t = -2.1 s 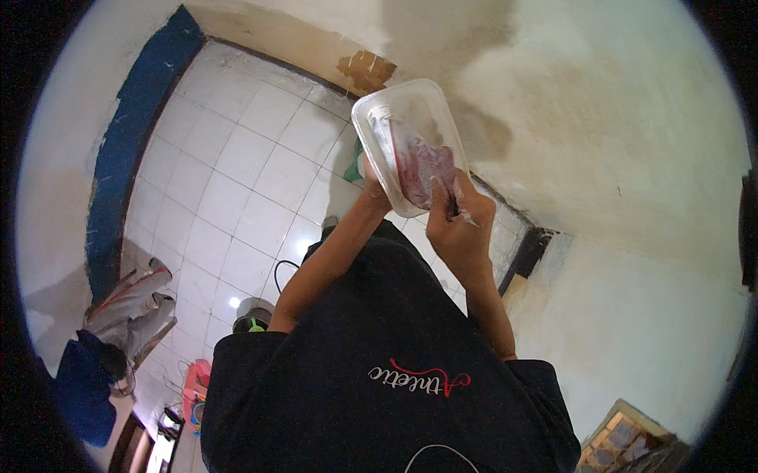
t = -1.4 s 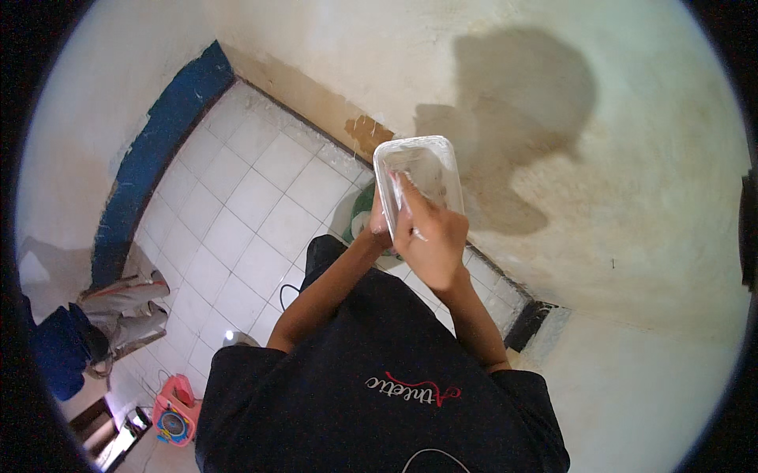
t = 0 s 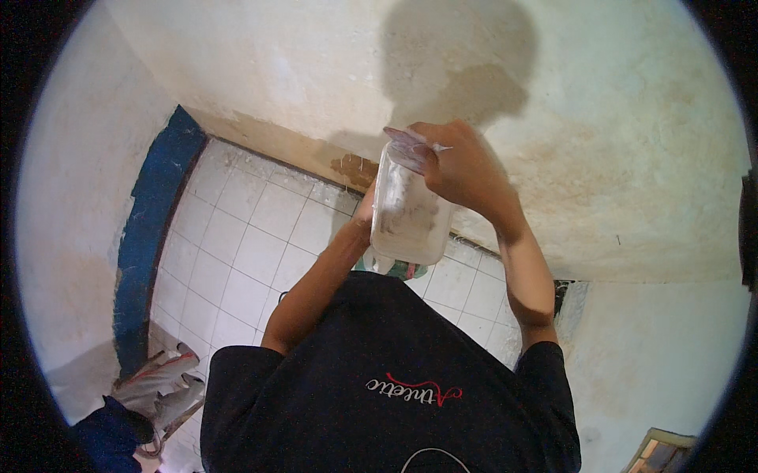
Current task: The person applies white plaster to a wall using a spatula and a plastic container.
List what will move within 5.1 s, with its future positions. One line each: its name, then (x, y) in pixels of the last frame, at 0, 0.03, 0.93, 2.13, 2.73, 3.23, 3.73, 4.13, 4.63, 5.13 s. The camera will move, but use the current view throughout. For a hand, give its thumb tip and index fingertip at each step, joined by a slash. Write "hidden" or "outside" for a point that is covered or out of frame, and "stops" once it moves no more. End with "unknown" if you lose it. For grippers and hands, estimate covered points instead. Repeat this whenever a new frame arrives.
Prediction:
translucent plastic container: (412, 207) (412, 207) (417, 212) (391, 190) (387, 200) (381, 204) (391, 184) (388, 190) (379, 196) (372, 200)
red plastic spatula: (409, 149) (414, 150) (408, 184) (389, 228) (407, 182) (408, 182) (380, 194) (377, 199) (359, 201) (359, 197)
left hand: (397, 173)/(414, 168) (400, 174)/(416, 168) (404, 184)/(417, 175) (369, 164)/(391, 159) (356, 180)/(385, 165) (350, 184)/(384, 171) (348, 188)/(386, 170) (358, 188)/(385, 174) (350, 195)/(367, 179) (337, 192)/(370, 173)
right hand: (419, 159)/(403, 141) (423, 158)/(409, 140) (424, 192)/(402, 168) (416, 240)/(386, 223) (424, 186)/(418, 170) (419, 196)/(413, 178) (394, 206)/(389, 186) (385, 208)/(383, 184) (370, 209)/(368, 186) (377, 208)/(381, 196)

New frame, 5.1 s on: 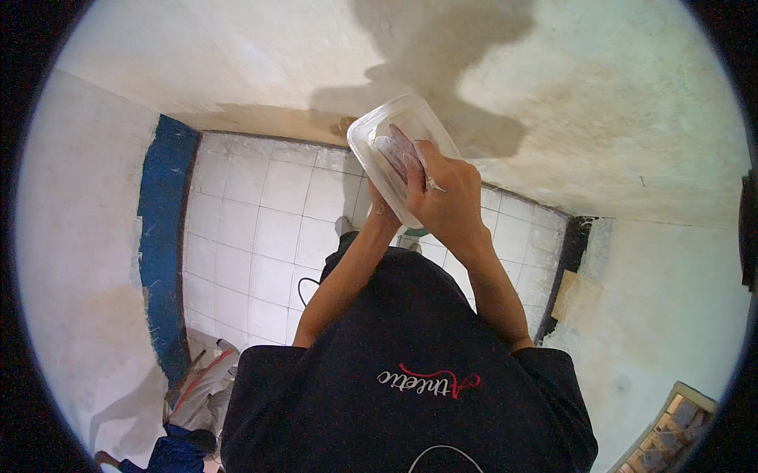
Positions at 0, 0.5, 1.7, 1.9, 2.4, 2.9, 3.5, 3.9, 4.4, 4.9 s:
translucent plastic container: (403, 156) (411, 164) (416, 162) (415, 161) (413, 162) (414, 163) (415, 171) (419, 187) (420, 184) (429, 191)
red plastic spatula: (399, 154) (443, 158) (447, 161) (440, 173) (449, 163) (445, 171) (440, 176) (428, 167) (440, 190) (433, 189)
left hand: (366, 154)/(395, 129) (380, 152)/(412, 139) (363, 153)/(414, 134) (364, 151)/(414, 134) (361, 151)/(408, 136) (368, 153)/(411, 138) (382, 160)/(418, 148) (393, 162)/(424, 152) (390, 168)/(423, 160) (409, 175)/(437, 165)
right hand: (420, 162)/(422, 149) (452, 157)/(457, 155) (470, 175)/(460, 162) (467, 181)/(457, 171) (467, 177)/(459, 166) (453, 180)/(450, 165) (450, 189)/(452, 181) (438, 174)/(438, 148) (455, 187)/(460, 174) (446, 185)/(451, 173)

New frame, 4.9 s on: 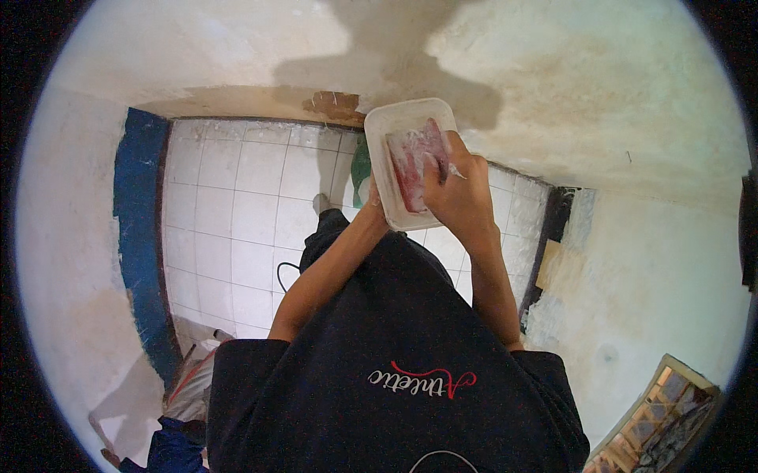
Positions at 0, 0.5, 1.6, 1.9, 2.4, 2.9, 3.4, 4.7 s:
translucent plastic container: (410, 164) (407, 163) (404, 167) (389, 166) (367, 142) (373, 148) (354, 176) (395, 167)
red plastic spatula: (416, 161) (428, 155) (415, 168) (435, 173) (455, 198) (487, 192) (447, 197) (513, 154)
left hand: (388, 148)/(418, 136) (383, 145)/(418, 132) (358, 142)/(397, 135) (367, 149)/(403, 141) (332, 152)/(373, 137) (317, 158)/(369, 134) (309, 152)/(360, 126) (351, 180)/(381, 152)
right hand: (430, 156)/(435, 143) (433, 158)/(442, 146) (436, 157)/(436, 146) (459, 165)/(454, 148) (491, 187)/(499, 161) (519, 160)/(528, 122) (472, 159)/(472, 115) (534, 169)/(524, 147)

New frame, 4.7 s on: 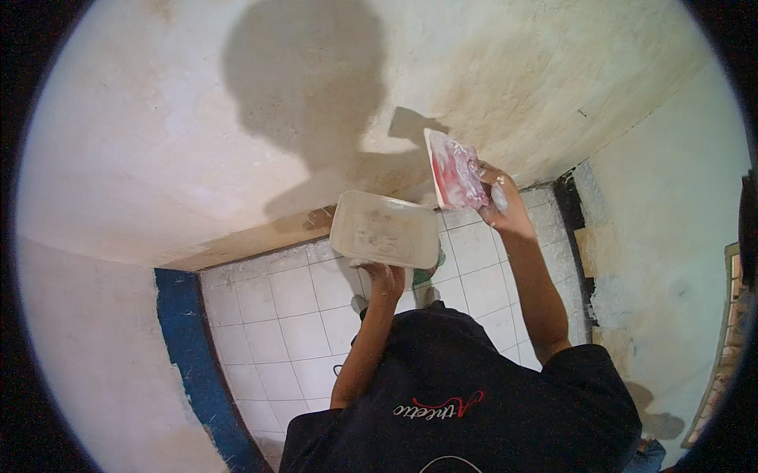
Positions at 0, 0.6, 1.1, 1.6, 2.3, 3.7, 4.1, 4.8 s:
translucent plastic container: (386, 229) (338, 269) (310, 278) (299, 284) (290, 292) (299, 289) stops
red plastic spatula: (456, 171) (436, 107) (475, 109) (472, 83) (480, 76) (532, 70) (515, 72) (470, 141)
left hand: (357, 250)/(374, 224) (307, 292)/(325, 257) (281, 309)/(293, 271) (273, 316)/(283, 277) (267, 327)/(271, 291) (283, 317)/(281, 288) (275, 308)/(284, 273) (277, 318)/(283, 278)
right hand: (475, 172)/(462, 162) (467, 93)/(458, 93) (494, 106)/(479, 103) (492, 77)/(483, 75) (497, 75)/(485, 72) (553, 86)/(542, 77) (514, 90)/(513, 84) (484, 141)/(481, 140)

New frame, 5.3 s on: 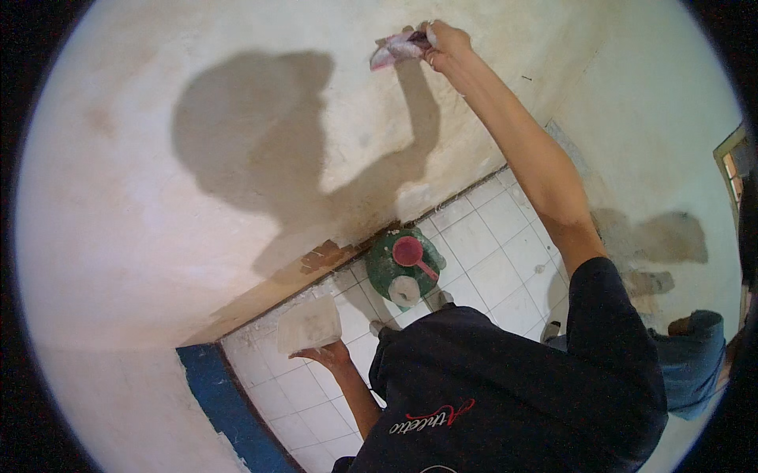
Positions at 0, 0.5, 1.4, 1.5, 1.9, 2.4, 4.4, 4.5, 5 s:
translucent plastic container: (309, 324) (319, 311) (350, 330) (353, 333) (404, 337) (404, 308) hidden hidden hidden
red plastic spatula: (397, 50) (486, 134) (490, 279) (486, 279) (462, 303) (467, 307) (423, 286) (423, 284) (421, 279)
left hand: (293, 358)/(292, 322) (294, 328)/(309, 293) (338, 332)/(348, 316) (342, 336)/(351, 319) (396, 333)/(396, 326) (379, 308)/(390, 301) unknown
right hand: (426, 26)/(421, 26) (513, 143)/(497, 139) (501, 283)/(498, 280) (499, 283)/(496, 281) (469, 304)/(468, 304) (474, 310)/(474, 308) (431, 286)/(431, 286) (431, 283)/(430, 283) (430, 279)/(428, 277)

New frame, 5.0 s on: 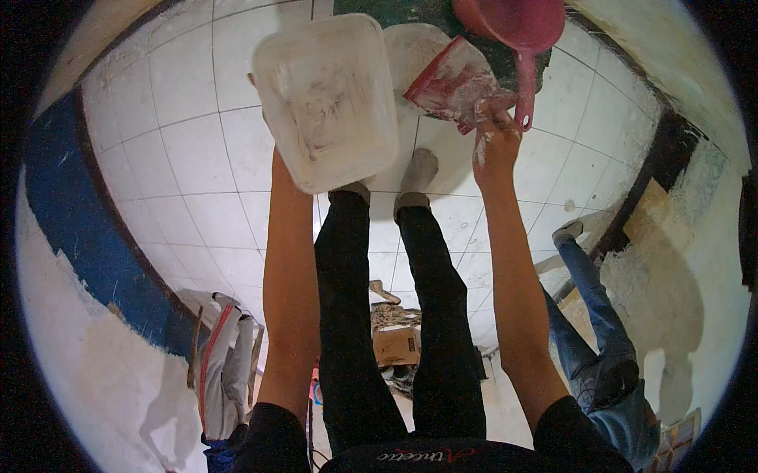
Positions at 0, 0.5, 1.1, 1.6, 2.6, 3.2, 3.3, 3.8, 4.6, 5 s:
translucent plastic container: hidden (339, 131) (334, 142) (333, 138) (342, 139) (333, 126) (328, 120) (359, 105) (382, 123) (335, 128)
red plastic spatula: (458, 85) (491, 141) (470, 93) (453, 86) (447, 104) (459, 112) (454, 110) (416, 147) (406, 150) (469, 122)
right hand: (479, 107)/(477, 97) (499, 164)/(502, 150) (459, 130)/(462, 125) (447, 116)/(452, 108) (439, 124)/(441, 113) (449, 134)/(450, 124) (453, 139)/(453, 129) (410, 184)/(412, 172) (416, 190)/(420, 174) (464, 151)/(461, 146)

